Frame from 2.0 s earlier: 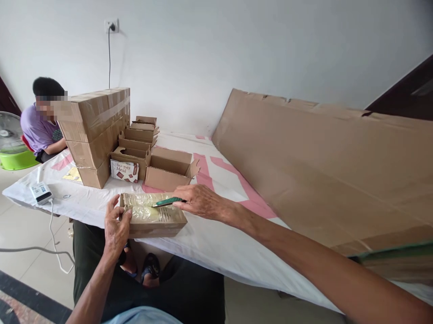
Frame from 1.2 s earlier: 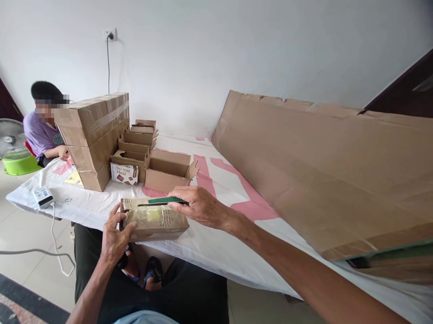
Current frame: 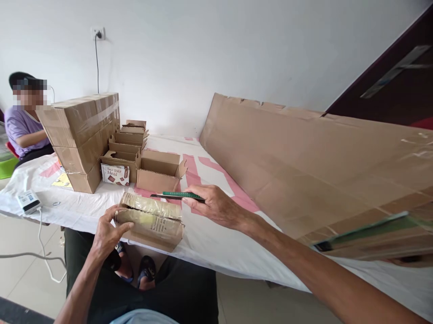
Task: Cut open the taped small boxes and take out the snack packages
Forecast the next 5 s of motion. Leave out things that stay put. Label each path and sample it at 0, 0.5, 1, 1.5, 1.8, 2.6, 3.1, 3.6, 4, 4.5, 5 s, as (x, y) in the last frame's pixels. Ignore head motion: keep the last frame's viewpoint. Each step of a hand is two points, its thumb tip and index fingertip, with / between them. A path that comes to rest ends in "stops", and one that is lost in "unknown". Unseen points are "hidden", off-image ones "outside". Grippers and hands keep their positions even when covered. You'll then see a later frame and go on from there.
green utility knife: (177, 194) (176, 208) (209, 231) (218, 236) stops
small cardboard box with yellowish tape: (150, 221) (150, 222) (150, 226) (148, 228) (149, 230) (146, 242) (143, 224) (144, 218) (141, 214) stops
left hand: (131, 222)/(126, 215) (125, 225)/(126, 223) (124, 219)/(124, 219) (124, 224)/(122, 225) (122, 229)/(119, 236) (123, 225)/(128, 210) (129, 213)/(127, 213) (123, 200)/(129, 197) (128, 223)/(130, 191) (126, 228)/(124, 187) (126, 235)/(123, 192)
right hand: (183, 200)/(182, 204) (180, 208)/(178, 211) (211, 233)/(210, 227) (163, 220)/(161, 221) (165, 233)/(167, 240) (158, 241)/(158, 245) unknown

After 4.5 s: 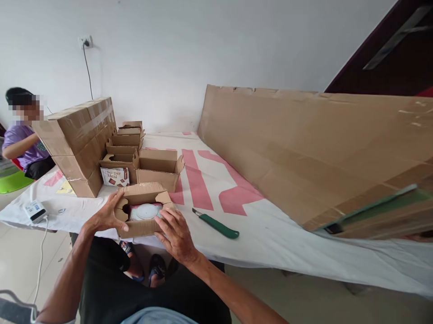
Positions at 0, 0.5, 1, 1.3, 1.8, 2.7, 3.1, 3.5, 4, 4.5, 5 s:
small cardboard box with yellowish tape: (143, 212) (145, 213) (148, 216) (147, 215) (149, 213) (148, 213) (152, 220) (151, 213) stops
pink and teal soft package: (145, 212) (145, 212) (145, 212) (145, 212) (143, 213) (138, 211) (144, 190) (142, 186) (138, 171) (139, 171) (140, 167)
left hand: (129, 229)/(125, 190) (129, 236)/(124, 195) (133, 242)/(130, 206) (134, 235)/(130, 207) (142, 233)/(130, 221) (132, 232)/(122, 213) (132, 225)/(128, 200) (135, 190)/(133, 173) (133, 185)/(129, 167) (133, 184)/(130, 168) (133, 179)/(130, 164)
right hand: (158, 232)/(153, 218) (157, 209)/(162, 210) (165, 214)/(168, 218) (172, 207)/(179, 212) (158, 217)/(154, 211) (150, 218)/(143, 207) (152, 190)/(144, 176) (147, 172)/(142, 176) (154, 168)/(147, 164) (155, 167)/(148, 163) (156, 159)/(146, 160)

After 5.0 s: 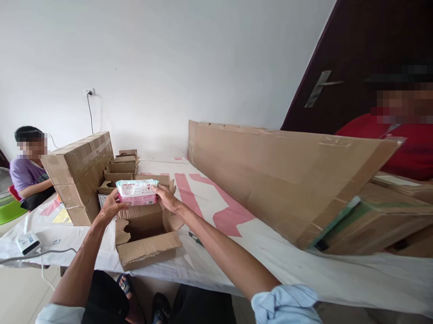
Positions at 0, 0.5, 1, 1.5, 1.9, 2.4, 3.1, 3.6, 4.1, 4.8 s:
small cardboard box with yellowish tape: (147, 235) (147, 235) (147, 235) (150, 237) (151, 258) (151, 265) stops
pink and teal soft package: (137, 193) (136, 189) (135, 182) (99, 180) (106, 205) (112, 222) (109, 237) stops
empty open cardboard box: (156, 180) (156, 180) (156, 180) (156, 180) (156, 180) (153, 184) (152, 187) (160, 189) (163, 188) (166, 190)
white and brown snack package: (114, 202) (114, 202) (114, 202) (114, 202) (114, 202) (114, 202) (114, 202) (116, 202) (118, 197) (123, 185)
small open cardboard box: (114, 181) (114, 181) (114, 181) (114, 181) (114, 181) (114, 181) (114, 181) (125, 176) (127, 174) (129, 169)
small open cardboard box: (122, 167) (122, 167) (122, 167) (122, 167) (122, 167) (122, 167) (122, 167) (122, 167) (128, 165) (130, 159)
left hand: (132, 204)/(129, 190) (132, 199)/(129, 188) (126, 185)/(127, 180) (97, 190)/(86, 171) (104, 213)/(98, 199) (111, 229)/(104, 215) (109, 246)/(109, 226) (122, 208)/(117, 212) (123, 201)/(120, 206) (127, 187)/(123, 188)
right hand: (152, 185)/(144, 185) (148, 179)/(140, 182) (144, 177)/(141, 172) (154, 212)/(147, 197) (164, 226)/(156, 213) (165, 195)/(170, 189) (167, 191)/(170, 192) (181, 200)/(184, 201) (187, 200)/(193, 202) (189, 201)/(194, 208)

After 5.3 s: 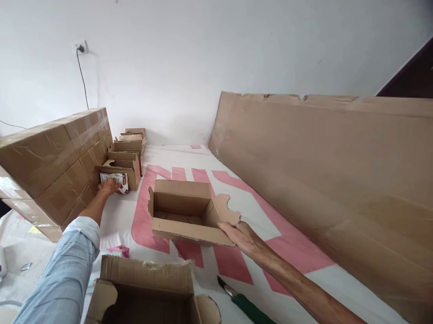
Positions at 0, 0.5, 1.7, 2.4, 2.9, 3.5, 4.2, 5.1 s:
green utility knife: (249, 308) (249, 308) (249, 308) (249, 308) (249, 308) (249, 308) (249, 308) (255, 300)
pink and teal soft package: (112, 255) (112, 255) (96, 262) (115, 225) (115, 224) (115, 224) (113, 209) (114, 199)
empty open cardboard box: (185, 212) (188, 213) (110, 197) (111, 190) (111, 190) (111, 190) (112, 185) (117, 173)
small open cardboard box: (122, 169) (118, 171) (118, 171) (118, 171) (118, 171) (118, 171) (120, 162) (123, 152)
left hand: (121, 186)/(116, 185) (111, 212)/(113, 202) (103, 277)/(113, 249) (104, 233)/(112, 219) (112, 237)/(118, 214) (113, 229)/(116, 217) (118, 225)/(119, 204) (122, 211)/(121, 194)
right hand: (219, 224)/(228, 234) (217, 223)/(220, 229) (126, 205)/(124, 208) (158, 241)/(154, 232) (185, 274)/(168, 261) (188, 274)/(171, 261) (213, 286)/(205, 267) (256, 304)/(250, 298)

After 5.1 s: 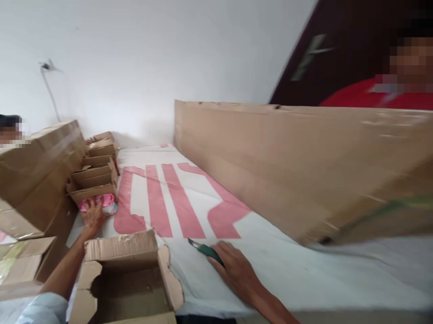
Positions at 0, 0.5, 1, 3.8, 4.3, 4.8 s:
green utility knife: (210, 253) (229, 265) (229, 265) (229, 265) (229, 265) (212, 264)
small cardboard box with yellowish tape: (127, 286) (127, 286) (127, 286) (86, 212) (89, 215) (83, 219)
pink and teal soft package: (98, 205) (103, 198) (102, 202) hidden hidden hidden
small cardboard box with a tape patch: (24, 267) (24, 267) (24, 267) (24, 267) (24, 267) (28, 279)
left hand: (106, 213)/(103, 198) (103, 206)/(101, 194) (98, 212)/(97, 202) (105, 239)/(105, 229) (109, 240)/(107, 228) (3, 267)/outside

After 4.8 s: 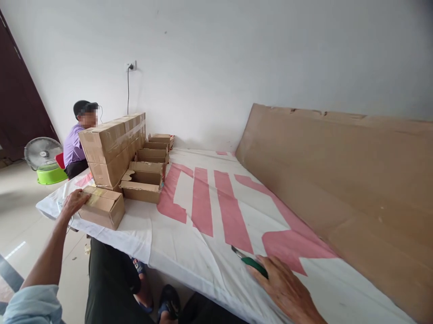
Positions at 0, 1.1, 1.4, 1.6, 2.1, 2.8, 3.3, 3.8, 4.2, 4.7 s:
green utility knife: (254, 265) (203, 234) (201, 226) (199, 219) (205, 213) (164, 212) (160, 209) (159, 208) (202, 205) (233, 243)
small cardboard box with a tape patch: (100, 207) (169, 231) (169, 230) (169, 228) (169, 228) (169, 231) (170, 231) (169, 230) stops
left hand: (89, 193)/(83, 192) (141, 216)/(141, 213) (143, 216)/(142, 212) (144, 218)/(141, 213) (145, 216)/(144, 212) (145, 219)/(145, 213) (146, 220)/(145, 213) (145, 218)/(144, 212) (145, 217)/(144, 210) (143, 216)/(148, 204)
right hand: (253, 265)/(253, 265) (203, 228)/(198, 232) (202, 222)/(196, 222) (201, 218)/(194, 217) (201, 215)/(201, 218) (171, 215)/(161, 212) (169, 211)/(160, 212) (169, 205)/(166, 212) (204, 207)/(202, 210) (239, 251)/(234, 245)

